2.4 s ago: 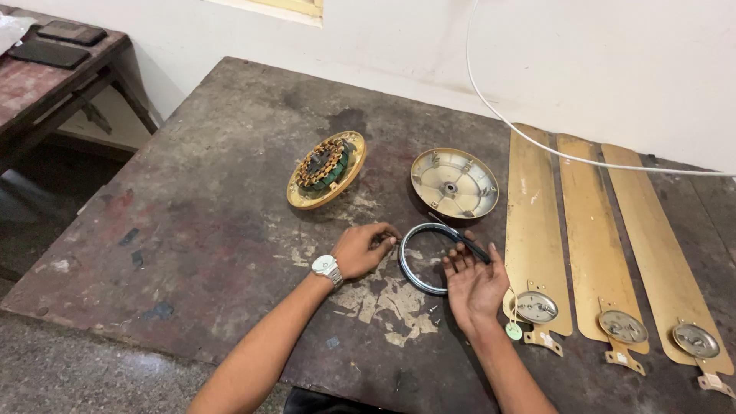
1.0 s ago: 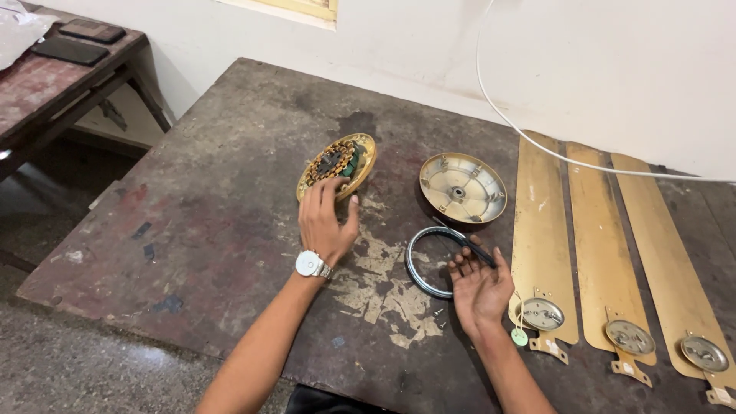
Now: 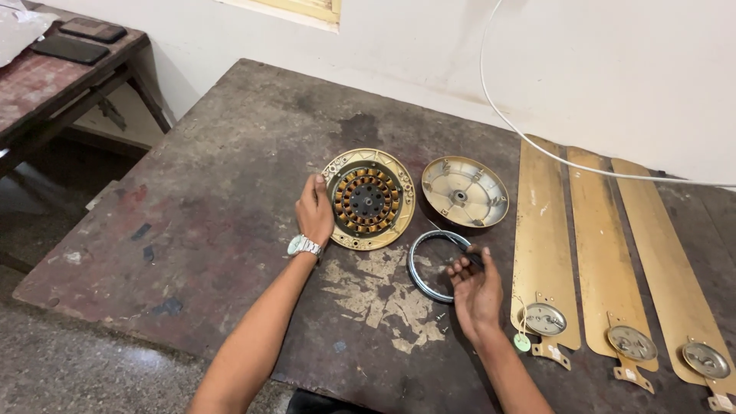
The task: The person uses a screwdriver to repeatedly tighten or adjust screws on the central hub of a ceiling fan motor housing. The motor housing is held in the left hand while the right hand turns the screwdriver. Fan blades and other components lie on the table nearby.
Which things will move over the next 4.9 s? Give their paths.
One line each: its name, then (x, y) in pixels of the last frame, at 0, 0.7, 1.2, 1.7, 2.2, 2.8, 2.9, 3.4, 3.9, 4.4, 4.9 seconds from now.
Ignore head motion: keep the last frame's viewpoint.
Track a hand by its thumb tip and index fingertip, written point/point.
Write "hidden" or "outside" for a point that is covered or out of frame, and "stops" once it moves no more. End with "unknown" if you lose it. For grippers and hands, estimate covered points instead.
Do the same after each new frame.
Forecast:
gold fan motor housing with copper coils: (367, 199) (368, 203) (372, 205) (372, 207) (370, 204) (377, 210) (377, 209) (381, 210) (381, 209) (379, 209) (377, 204)
black-handled screwdriver: (471, 256) (439, 259) (410, 252) (414, 249) (408, 270) (400, 260) (411, 248) (405, 262) (414, 254) (414, 249) (416, 261)
left hand: (320, 173)/(326, 178) (339, 191)/(326, 176) (330, 194)/(330, 181) (331, 197)/(333, 183) (328, 195)/(329, 183) (337, 199)/(339, 183) (338, 200)/(338, 183) (340, 200)/(343, 188) (342, 201)/(344, 189) (340, 201)/(341, 189) (337, 198)/(335, 186)
right hand: (489, 250)/(470, 251) (446, 261)/(431, 256) (406, 258)/(404, 239) (411, 257)/(406, 241) (406, 273)/(392, 266) (404, 269)/(393, 266) (414, 262)/(402, 258) (409, 269)/(396, 269) (417, 263)/(405, 265) (416, 263)/(404, 264) (418, 269)/(406, 272)

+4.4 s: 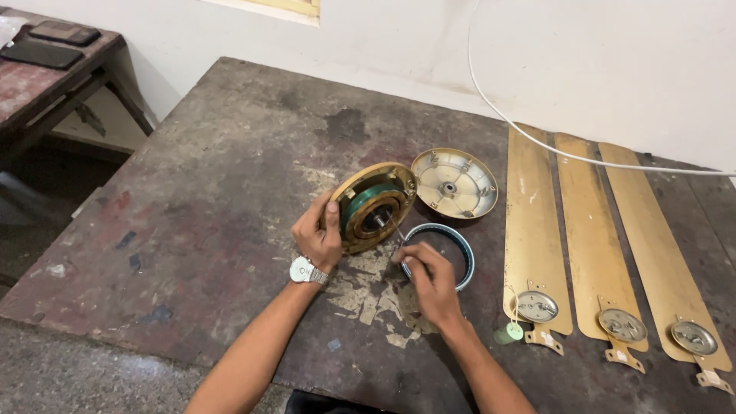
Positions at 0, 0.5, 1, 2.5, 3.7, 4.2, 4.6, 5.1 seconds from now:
black-handled screwdriver: (408, 247) (410, 259) (413, 243) (410, 246) (419, 266) (415, 267) (429, 264) (431, 257)
right hand: (411, 261)/(399, 263) (413, 268)/(400, 270) (415, 259)/(403, 261) (415, 267)/(405, 268) (422, 280)/(415, 272) (418, 284)/(412, 279) (429, 283)/(422, 276) (429, 278)/(429, 276)

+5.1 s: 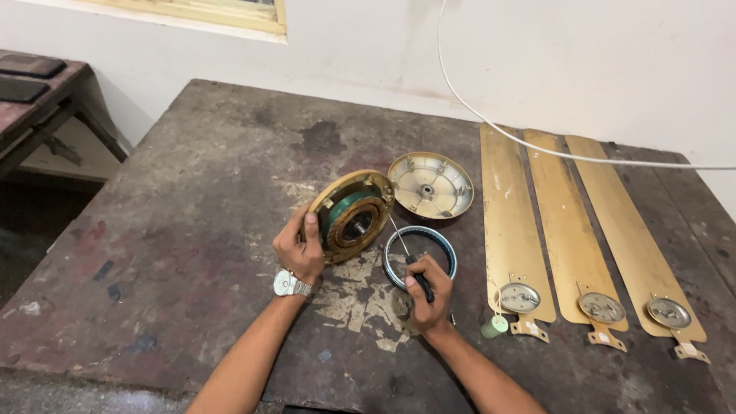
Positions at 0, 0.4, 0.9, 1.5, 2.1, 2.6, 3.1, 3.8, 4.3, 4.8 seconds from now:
black-handled screwdriver: (411, 259) (408, 258) (407, 257) (402, 263) (400, 264) (400, 263) (399, 263) (401, 267) (384, 262) (381, 264)
right hand: (410, 279)/(411, 277) (408, 277)/(408, 276) (406, 275)/(406, 275) (406, 279)/(404, 279) (407, 273)/(416, 263) (412, 274)/(419, 266) (411, 274)/(411, 270) (418, 276)/(409, 271) (388, 269)/(381, 268) (388, 273)/(380, 273)

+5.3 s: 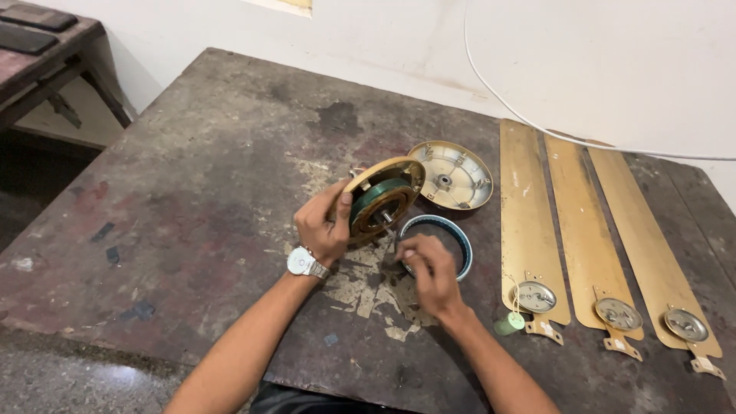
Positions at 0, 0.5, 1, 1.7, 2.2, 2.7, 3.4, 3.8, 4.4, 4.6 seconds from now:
black-handled screwdriver: (405, 251) (412, 247) (409, 244) (409, 248) (427, 248) (429, 257) stops
right hand: (412, 253)/(403, 255) (418, 251)/(409, 254) (417, 250)/(410, 253) (416, 255)/(407, 257) (443, 260)/(434, 264) (443, 273)/(434, 270) (440, 274)/(431, 272) stops

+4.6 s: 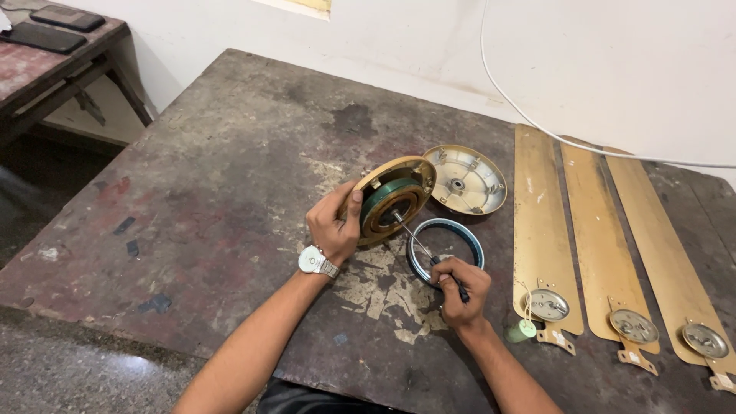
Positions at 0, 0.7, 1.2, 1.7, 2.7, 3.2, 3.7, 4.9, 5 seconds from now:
right hand: (445, 276)/(437, 273) (444, 274)/(437, 272) (443, 273)/(435, 273) (438, 272)/(431, 271) (446, 274)/(435, 276) (444, 273)/(434, 276) (441, 275)/(432, 276) (438, 265)/(427, 269) (435, 266)/(426, 270)

